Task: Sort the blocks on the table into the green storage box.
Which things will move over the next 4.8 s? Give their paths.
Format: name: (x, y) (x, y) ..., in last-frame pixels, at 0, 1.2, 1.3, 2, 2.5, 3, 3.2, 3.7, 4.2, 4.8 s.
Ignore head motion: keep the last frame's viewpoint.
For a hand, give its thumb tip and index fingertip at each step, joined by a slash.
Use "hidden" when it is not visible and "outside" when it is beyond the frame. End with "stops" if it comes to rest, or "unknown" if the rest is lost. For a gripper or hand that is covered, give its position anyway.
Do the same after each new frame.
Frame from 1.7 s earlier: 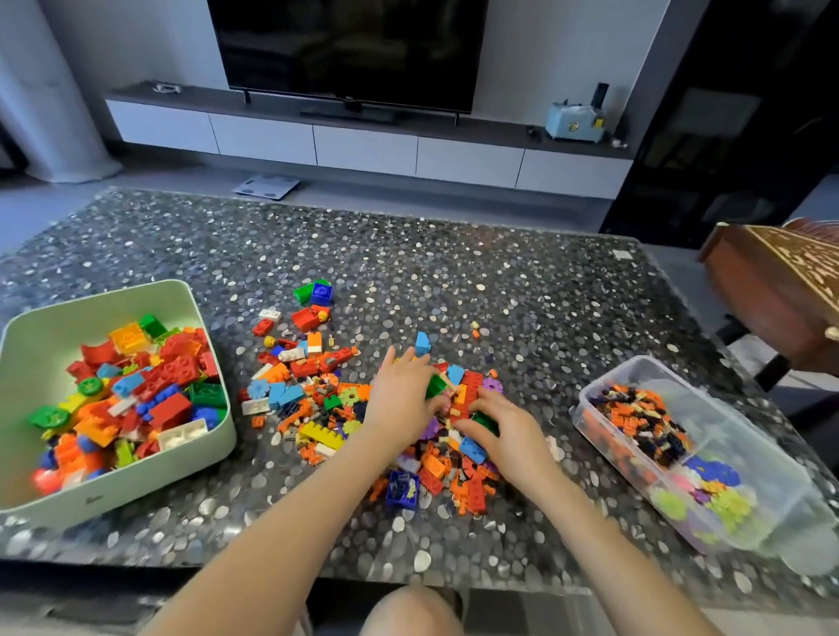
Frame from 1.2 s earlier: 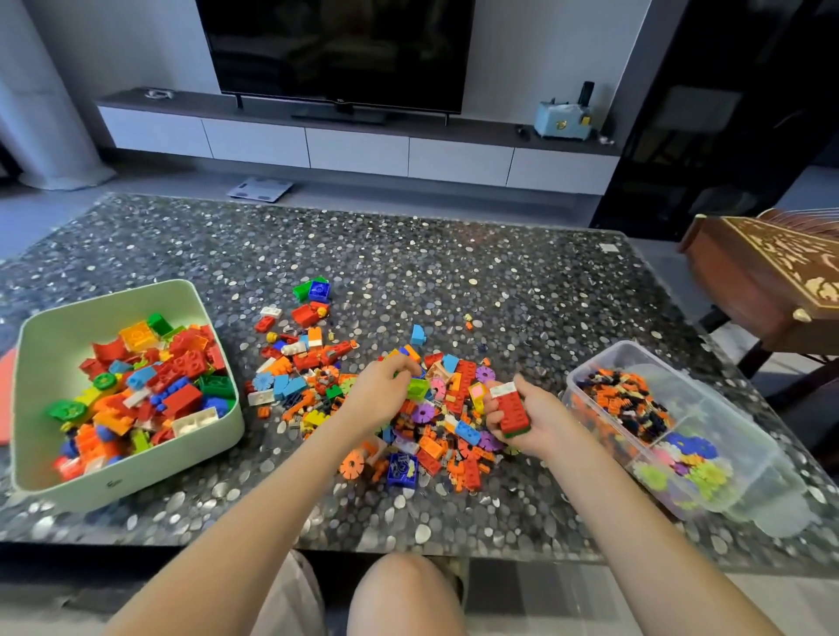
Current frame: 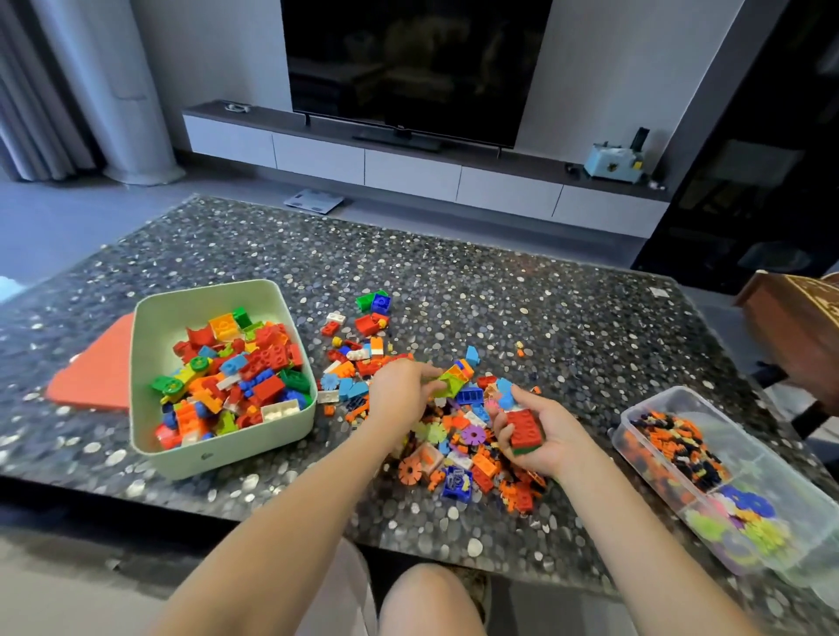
long yellow brick: (388, 425) (388, 425) (388, 425) (419, 430) (428, 388) (442, 388) (442, 379) (445, 346) (435, 381) (356, 361)
peach square brick: (427, 458) (427, 458) (427, 458) (459, 454) (467, 450) hidden hidden hidden (555, 401) (506, 366)
blue rectangular brick: (469, 395) (469, 395) (469, 395) (469, 395) (469, 395) (469, 395) (469, 395) (480, 379) (538, 381) (530, 359)
lime green square brick: (451, 383) (451, 383) (451, 383) (451, 383) (451, 383) (451, 383) (451, 383) (451, 383) (451, 383) (450, 364)
left hand: (445, 375)/(438, 364) (252, 355)/(264, 331) (301, 365)/(316, 348) (408, 423)/(397, 414) (425, 383)/(404, 385) (441, 400)/(431, 382) (446, 388)/(438, 373) (443, 333)/(445, 339) (453, 355)/(446, 361) (459, 367)/(428, 376)
right hand: (502, 389)/(485, 409) (407, 375)/(400, 373) (408, 419)/(414, 406) (471, 433)/(466, 433) (459, 450)/(459, 426) (520, 455)/(505, 433) (497, 409)/(504, 403) (479, 373)/(491, 381) (549, 380)/(526, 362) (518, 383)/(519, 372)

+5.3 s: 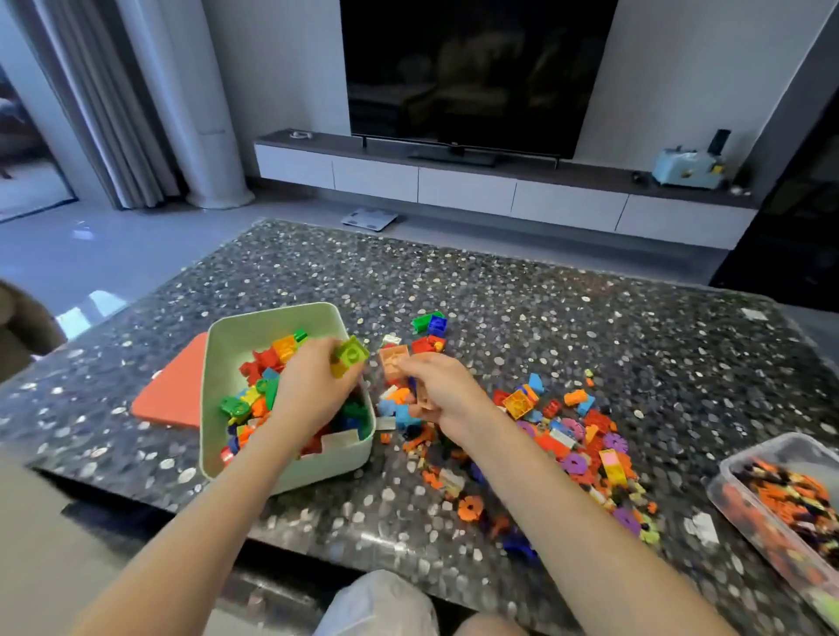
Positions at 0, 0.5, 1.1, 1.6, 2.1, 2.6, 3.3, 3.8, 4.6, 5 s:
long yellow brick: (338, 368) (284, 351) (270, 355) stops
peach square brick: (393, 361) (303, 395) stops
blue rectangular brick: (412, 386) (313, 365) (313, 365) (313, 365) (313, 365) (313, 365) (313, 365) (313, 365) hidden hidden
yellow-orange sloped block: (518, 404) (518, 404) (516, 413) (616, 425) (575, 394) (567, 395) (587, 405) (458, 398) (385, 391) (350, 388)
left hand: (363, 360)/(348, 356) (275, 357)/(277, 331) (457, 388)/(467, 376) (517, 403)/(502, 387) (495, 364)/(494, 364) (515, 391)/(498, 399) (502, 409)/(473, 391) (380, 335)/(367, 340) (370, 348)/(386, 323) (457, 384)/(470, 371)
right hand: (396, 362)/(398, 368) (356, 319)/(339, 335) (525, 419)/(508, 387) (624, 409)/(599, 417) (565, 387)/(568, 376) (541, 382)/(556, 376) (571, 373)/(551, 387) (437, 360)/(432, 381) (520, 366)/(504, 374) (538, 384)/(521, 376)

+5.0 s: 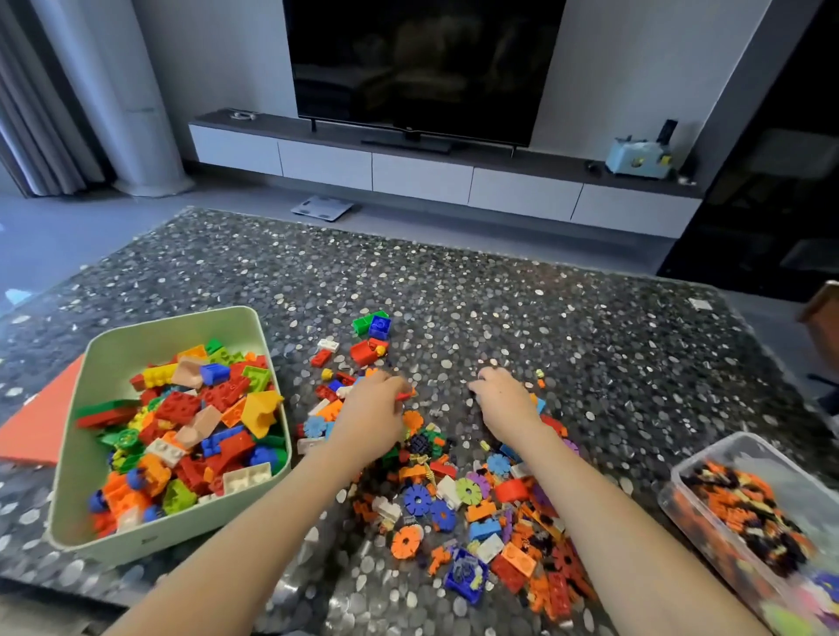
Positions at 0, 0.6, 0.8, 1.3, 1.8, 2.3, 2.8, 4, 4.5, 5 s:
light blue sloped brick: hidden (516, 414) (524, 430) (539, 438) (554, 446) (583, 457) (446, 419) (217, 406) stops
left hand: (394, 396)/(410, 380) (441, 414)/(446, 401) (488, 429)/(491, 396) (497, 415)/(483, 404) (510, 450)/(506, 432) (501, 418)/(487, 456) (351, 373)/(334, 405) (461, 484)/(465, 460) (482, 476)/(480, 452) (554, 481)/(540, 457)
right hand: (485, 389)/(468, 380) (514, 416)/(518, 403) (515, 429)/(524, 419) (574, 409)/(582, 430) (541, 442)/(544, 425) (562, 422)/(561, 447) (419, 387)/(415, 397) (530, 488)/(540, 453) (516, 458)/(533, 454) (643, 466)/(613, 460)

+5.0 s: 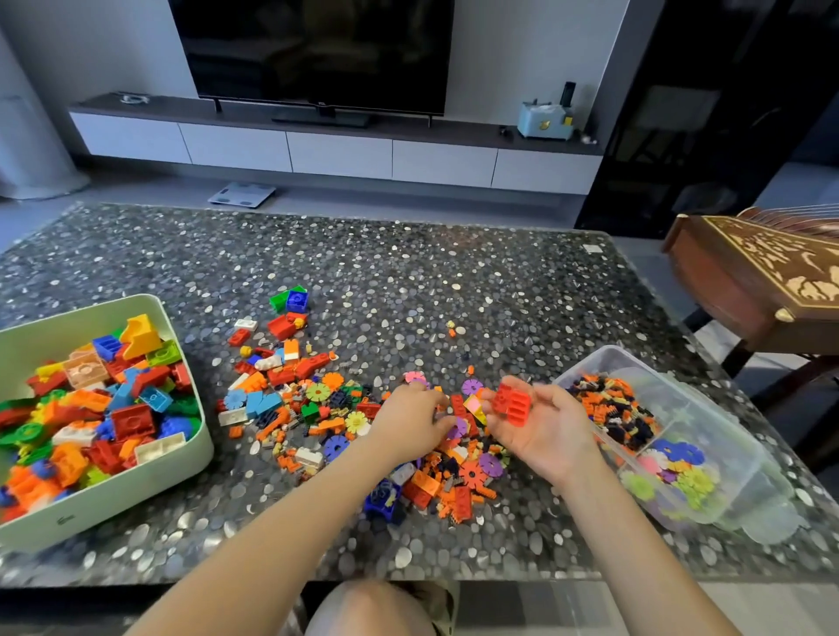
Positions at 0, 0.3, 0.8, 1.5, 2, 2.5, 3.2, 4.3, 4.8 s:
left hand: (455, 408)/(446, 392) (445, 399)/(436, 381) (413, 364)/(403, 369) (68, 406)/(86, 365) (258, 382)/(280, 366) (410, 410)/(393, 398) (423, 438)/(421, 425) (447, 476)/(442, 456) (413, 464)/(422, 446)
right hand: (520, 381)/(496, 380) (478, 410)/(484, 395) (451, 381)/(450, 395) (81, 334)/(105, 364) (411, 388)/(409, 377) (453, 414)/(465, 392) (478, 421)/(461, 421) (484, 402)/(476, 389) (446, 407)/(454, 400)

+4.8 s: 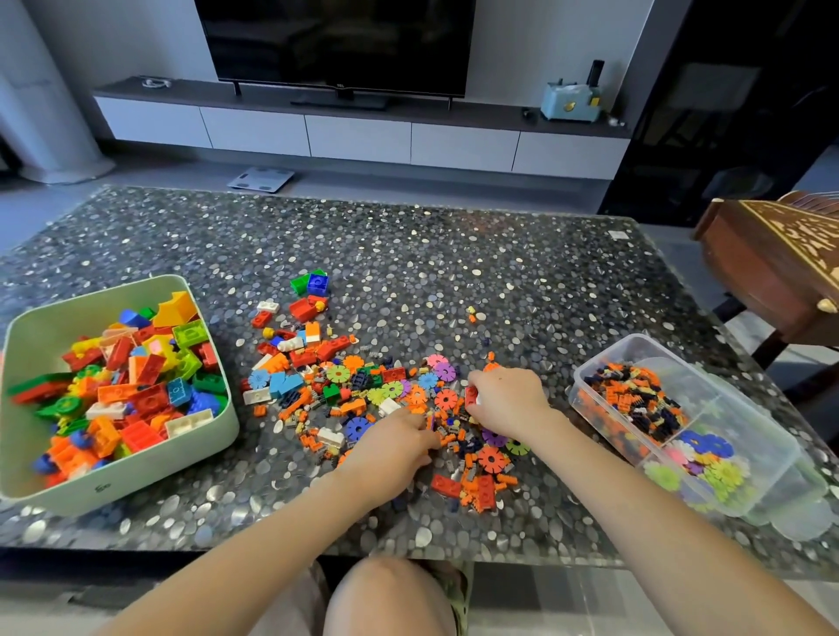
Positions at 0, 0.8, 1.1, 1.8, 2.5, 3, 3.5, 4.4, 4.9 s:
orange and white brick: hidden (528, 397) (542, 463) (478, 474) hidden hidden (167, 406) stops
left hand: (433, 448)/(442, 430) (429, 431)/(433, 440) (456, 484)/(453, 463) (378, 384)/(375, 407) (122, 364)/(131, 349) (195, 356)/(233, 330) (400, 439)/(392, 423) (341, 386)/(353, 379) (392, 471)/(399, 434)
right hand: (466, 393)/(475, 386) (496, 377)/(487, 384) (513, 452)/(504, 438) (454, 461)/(453, 443) (158, 346)/(158, 349) (375, 355)/(364, 373) (433, 453)/(441, 414) (427, 377)/(418, 364) (385, 405)/(393, 386)

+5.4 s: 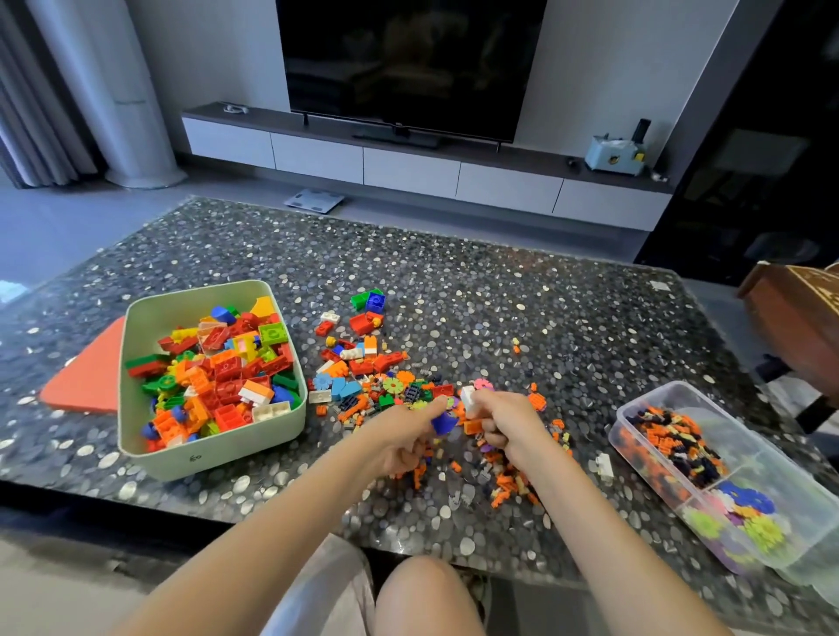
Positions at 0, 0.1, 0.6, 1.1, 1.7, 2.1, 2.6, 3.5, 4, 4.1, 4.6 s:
dark blue square block: (444, 422) (441, 415) (438, 406) (439, 406) (254, 364) stops
small white brick: (468, 397) (469, 404) (463, 408) (468, 407) (297, 356) (275, 351) stops
small light blue brick: (492, 418) (494, 421) (487, 426) (488, 424) (317, 373) (288, 379) stops
left hand: (447, 395)/(435, 437) (439, 395)/(441, 425) (419, 399)/(427, 428) (443, 414)/(437, 388) (267, 374)/(253, 352) (251, 350)/(269, 316) (401, 395)/(406, 384) (381, 405)/(367, 400) (379, 402)/(394, 381) (383, 402)/(394, 381) (391, 367)/(387, 381)
right hand: (472, 404)/(475, 410) (472, 401)/(469, 403) (466, 406)/(457, 412) (473, 406)/(468, 408) (297, 367)/(292, 349) (379, 368)/(361, 349) (464, 397)/(452, 397) (399, 388)/(405, 375) (404, 403)/(406, 399) (406, 408)/(414, 409) (415, 407)/(424, 409)

